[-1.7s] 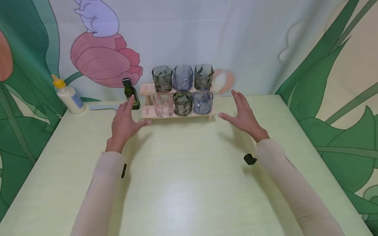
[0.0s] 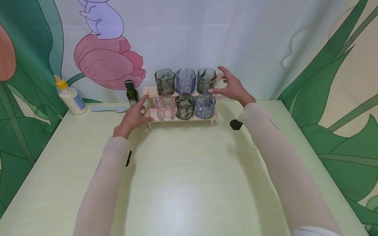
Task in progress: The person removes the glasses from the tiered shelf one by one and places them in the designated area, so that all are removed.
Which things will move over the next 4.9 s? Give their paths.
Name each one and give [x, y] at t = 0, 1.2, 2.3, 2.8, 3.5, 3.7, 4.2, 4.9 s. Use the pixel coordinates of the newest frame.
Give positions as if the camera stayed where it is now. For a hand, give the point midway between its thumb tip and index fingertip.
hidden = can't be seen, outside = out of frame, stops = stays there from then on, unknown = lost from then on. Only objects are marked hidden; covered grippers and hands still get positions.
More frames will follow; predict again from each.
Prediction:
smoky gray-green glass: [206, 81] [206, 81] [206, 81] [207, 81] [216, 81] [220, 81] [227, 87] [232, 107]
right hand: [212, 81] [202, 80] [200, 79] [202, 79] [211, 78] [215, 79] [221, 84] [226, 103]

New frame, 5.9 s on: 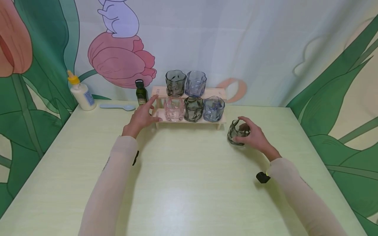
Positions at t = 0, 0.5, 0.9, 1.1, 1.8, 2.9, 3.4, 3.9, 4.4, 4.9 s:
smoky gray-green glass: [239, 132] [238, 135] [239, 135] [233, 138] stops
right hand: [232, 127] [231, 129] [231, 129] [232, 125] [224, 102] [200, 84] [195, 83] [191, 82] stops

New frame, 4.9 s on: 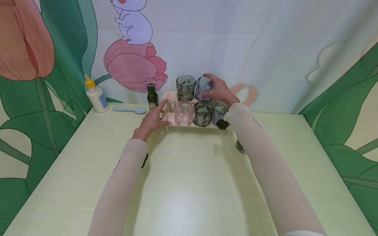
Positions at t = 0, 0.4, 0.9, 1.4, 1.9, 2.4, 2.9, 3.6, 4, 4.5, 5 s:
pale blue glass: [204, 88] [206, 89] [214, 87] [229, 87] [242, 90] [253, 98] [265, 111] [274, 125] [275, 131] [271, 137] [270, 140]
right hand: [200, 88] [202, 87] [210, 85] [224, 85] [235, 87] [246, 95] [257, 107] [266, 118] [265, 124] [261, 130] [260, 133]

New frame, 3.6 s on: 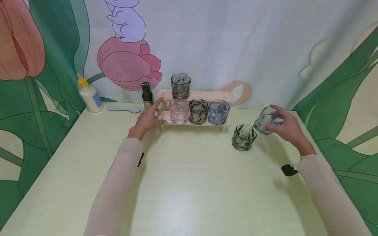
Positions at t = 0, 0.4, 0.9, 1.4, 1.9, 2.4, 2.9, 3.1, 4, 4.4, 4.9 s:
pale blue glass: [268, 121] [268, 128] [264, 133] stops
right hand: [261, 115] [260, 121] [256, 127] [255, 131] [256, 132] [258, 128] [255, 109] [245, 99] [203, 84] [191, 84] [180, 85]

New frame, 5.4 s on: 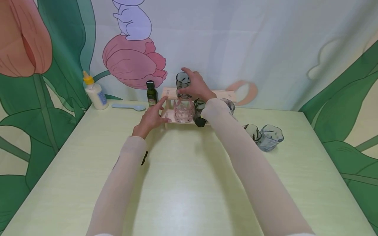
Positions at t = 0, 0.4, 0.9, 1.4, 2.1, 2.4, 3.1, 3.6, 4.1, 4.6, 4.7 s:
smoky gray-green glass: [184, 85] [185, 85] [184, 85] [185, 81] [204, 77] [216, 78] [252, 90] [270, 99] [285, 112] [297, 122] [298, 124]
right hand: [180, 83] [180, 84] [181, 84] [183, 80] [199, 75] [211, 77] [245, 87] [262, 94] [276, 106] [287, 116] [288, 118]

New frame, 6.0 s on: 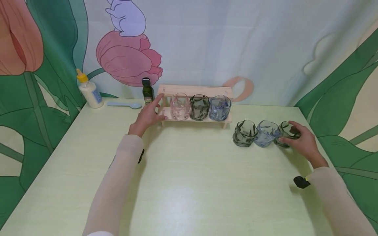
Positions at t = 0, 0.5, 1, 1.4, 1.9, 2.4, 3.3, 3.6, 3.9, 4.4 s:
right hand: [277, 129] [277, 129] [281, 120] [274, 107] [256, 101] [242, 101] [222, 105] [220, 105] [217, 106] [215, 106]

